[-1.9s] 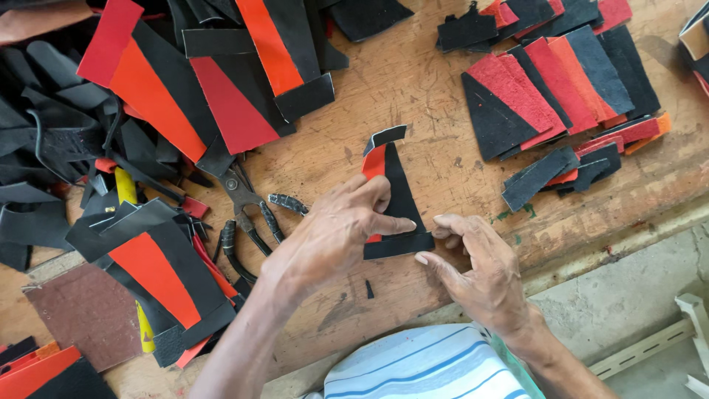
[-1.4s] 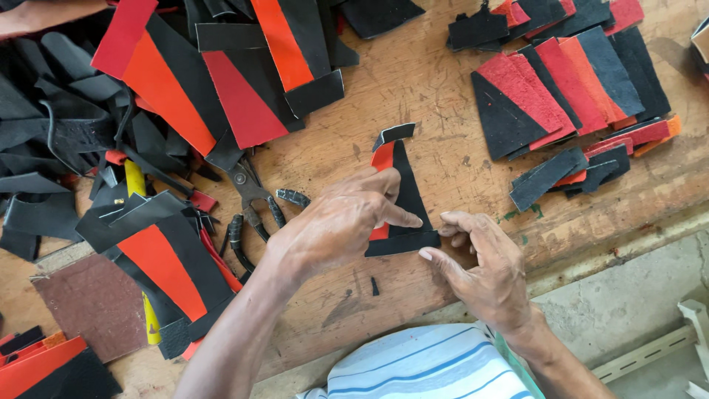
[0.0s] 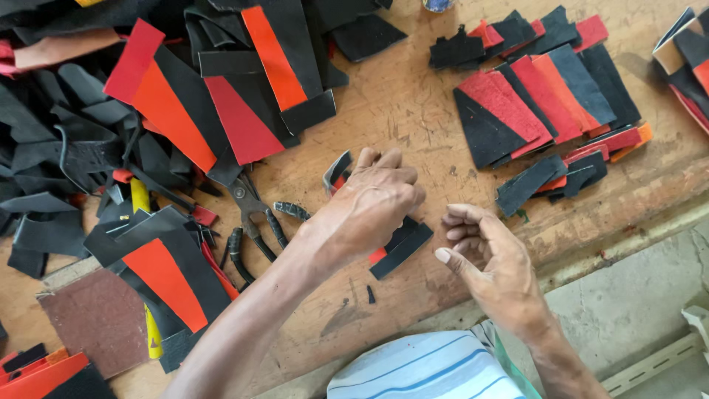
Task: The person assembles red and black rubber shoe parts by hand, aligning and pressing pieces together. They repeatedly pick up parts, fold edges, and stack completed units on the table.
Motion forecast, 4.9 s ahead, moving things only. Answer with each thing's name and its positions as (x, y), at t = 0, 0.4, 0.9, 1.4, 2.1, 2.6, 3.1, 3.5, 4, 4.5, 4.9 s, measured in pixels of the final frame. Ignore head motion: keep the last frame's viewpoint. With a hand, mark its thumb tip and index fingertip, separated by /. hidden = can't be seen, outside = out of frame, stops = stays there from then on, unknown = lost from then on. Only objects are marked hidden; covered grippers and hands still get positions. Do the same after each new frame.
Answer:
black and orange-red rubber shoe part with black end strips: (380, 219) (368, 229) (383, 243) (376, 243) (372, 243) (380, 248) (381, 249) (383, 246) (377, 252) (383, 246) (379, 243)
left hand: (395, 212)/(405, 212) (394, 233)/(399, 218) (398, 216)/(403, 209) (383, 215)/(391, 205) (379, 233)/(384, 215) (385, 237)/(395, 227) (385, 228)/(399, 223) (386, 226)/(393, 218) (384, 244)/(397, 227) (385, 238)/(398, 225) (386, 235)/(399, 222)
right hand: (439, 255)/(452, 209) (431, 246)/(446, 202) (418, 211)/(415, 201) (405, 207)/(403, 200) (395, 201)/(391, 196) (414, 220)/(413, 226) (412, 220)/(403, 225) (412, 218)/(422, 221) (413, 222)/(397, 219) (414, 221)/(425, 230) (411, 229)/(415, 242)

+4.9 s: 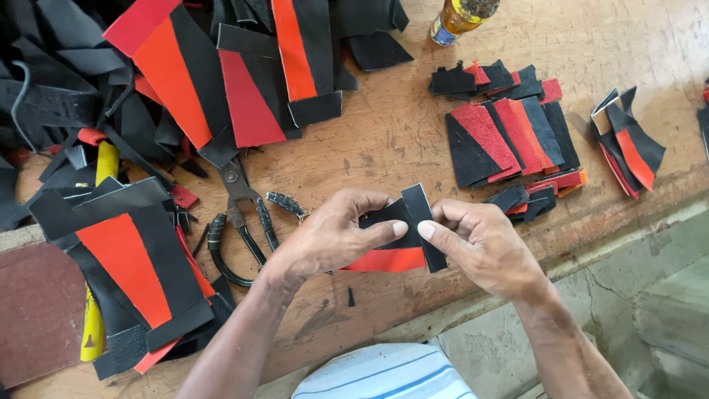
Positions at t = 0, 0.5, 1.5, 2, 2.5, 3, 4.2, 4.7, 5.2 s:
black and orange-red rubber shoe part with black end strips: (390, 238) (391, 237) (439, 246) (443, 253) (438, 243) (431, 244) (428, 246) (425, 245) (421, 249)
left hand: (405, 228)/(411, 220) (403, 225)/(404, 220) (401, 234)/(407, 207) (409, 246)/(418, 216) (406, 223)/(407, 206) (399, 210)/(398, 196) (401, 213)/(405, 209) stops
right hand: (423, 227)/(422, 241) (418, 224)/(431, 237) (421, 236)/(425, 229) (418, 237)/(419, 226) (425, 224)/(422, 215) (419, 227)/(417, 216) (419, 218)/(413, 214) stops

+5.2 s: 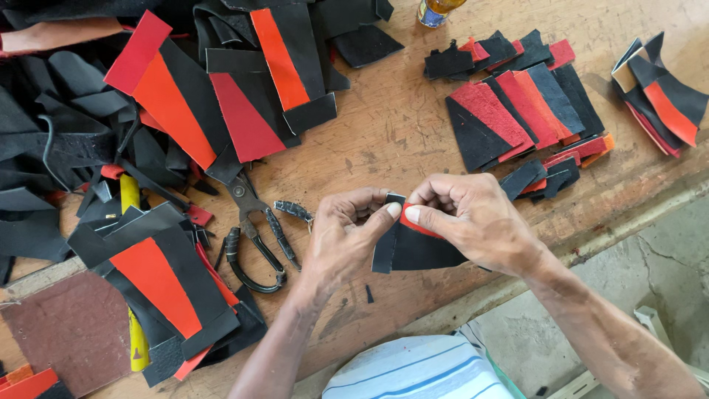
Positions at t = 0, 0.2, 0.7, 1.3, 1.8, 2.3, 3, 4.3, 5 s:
black and orange-red rubber shoe part with black end strips: (423, 242) (423, 245) (413, 233) (396, 233) (386, 217) (363, 192) (434, 219) (411, 267) (398, 251)
left hand: (397, 210)/(400, 205) (397, 212)/(398, 211) (365, 198)/(378, 184) (369, 217)/(368, 190) (354, 200)/(348, 177) (320, 189)/(311, 163) (438, 230)/(447, 180) (423, 232)/(402, 244) (386, 228)/(385, 197)
right hand: (409, 213)/(409, 212) (410, 216)/(414, 215) (413, 225)/(405, 212) (398, 223)/(392, 218) (404, 239)/(397, 219) (438, 207)/(428, 192) (457, 228)/(439, 209) (425, 218)/(422, 204) (433, 203)/(413, 195)

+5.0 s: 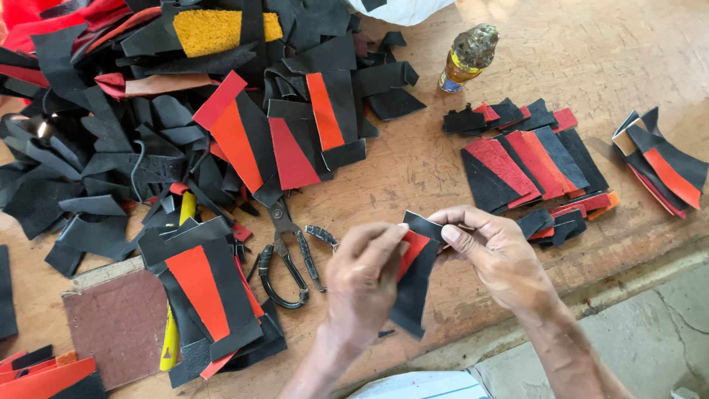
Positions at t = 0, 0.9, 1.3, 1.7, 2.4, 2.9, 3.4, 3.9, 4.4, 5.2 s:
black and orange-red rubber shoe part with black end strips: (413, 269) (404, 269) (402, 260) (408, 269) (404, 261) (401, 256) (406, 256) (405, 275) (397, 283) (348, 310)
left hand: (404, 247)/(405, 219) (420, 255)/(400, 233) (411, 247)/(390, 220) (405, 239)/(393, 218) (397, 229)/(383, 210) (393, 225)/(393, 211) (394, 236)/(397, 205) (401, 247)/(398, 239) (403, 256)/(395, 243) (341, 285)/(328, 285)
right hand: (445, 231)/(428, 225) (431, 244)/(416, 231) (430, 240)/(418, 232) (423, 231)/(414, 229) (417, 240)/(412, 216) (412, 239)/(408, 220) (413, 233)/(409, 215) (412, 251)/(410, 233) (413, 251)/(410, 242) (360, 270)/(353, 264)

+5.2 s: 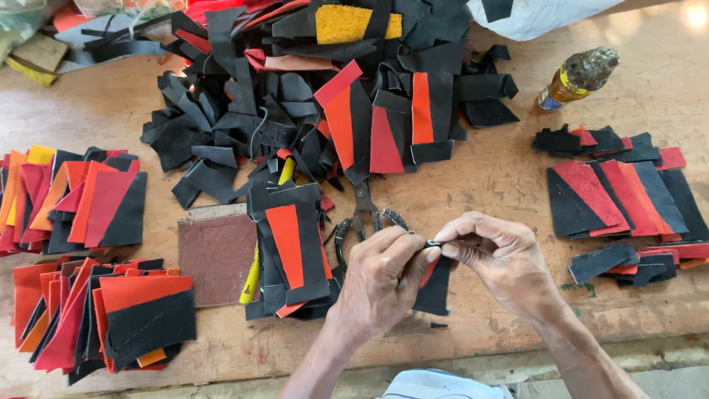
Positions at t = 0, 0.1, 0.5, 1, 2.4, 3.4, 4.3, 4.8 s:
black and orange-red rubber shoe part with black end strips: (432, 279) (439, 285) (452, 267) (426, 278) (411, 279) (419, 285) (415, 288) (409, 267)
left hand: (435, 253)/(423, 251) (439, 252)/(425, 255) (446, 263)/(436, 251) (435, 249)/(425, 241) (414, 248)/(401, 237) (417, 244)/(406, 240) (415, 248)/(402, 244) (411, 236)/(399, 239)
right hand: (445, 250)/(440, 242) (442, 249)/(438, 240) (441, 288)/(421, 246) (418, 280)/(415, 258) (391, 282)/(397, 268) (402, 297)/(406, 267) (398, 297)/(399, 265) (395, 289)/(389, 264)

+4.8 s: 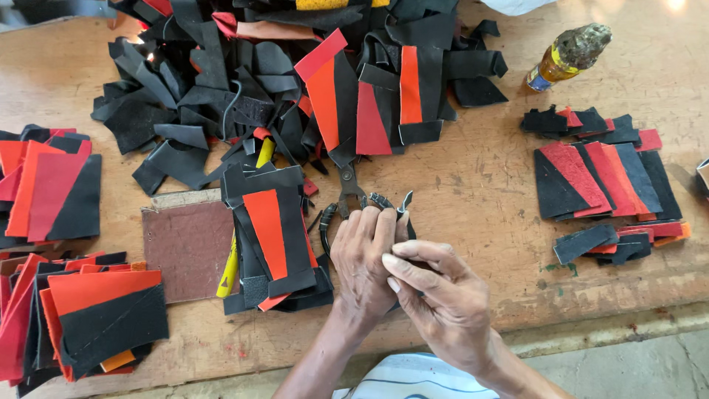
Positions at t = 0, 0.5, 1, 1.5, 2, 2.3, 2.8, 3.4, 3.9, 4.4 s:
black and orange-red rubber shoe part with black end strips: (408, 255) (409, 269) (414, 272) (410, 272) (403, 276) (398, 272) (372, 240) (277, 248) stops
left hand: (407, 221)/(394, 225) (405, 237)/(391, 223) (410, 251)/(397, 223) (407, 238)/(394, 223) (380, 232)/(376, 233) (351, 222)/(362, 217) (269, 227)/(271, 210) (255, 274)/(232, 233) (476, 244)/(484, 235) (541, 235)/(552, 218)
right hand: (391, 279)/(386, 252) (390, 283)/(395, 256) (393, 292)/(402, 238) (389, 294)/(393, 253) (407, 283)/(399, 252) (410, 286)/(403, 261) (395, 284)/(388, 258) (301, 286)/(294, 240) (518, 235)/(524, 230) (579, 200)/(622, 176)

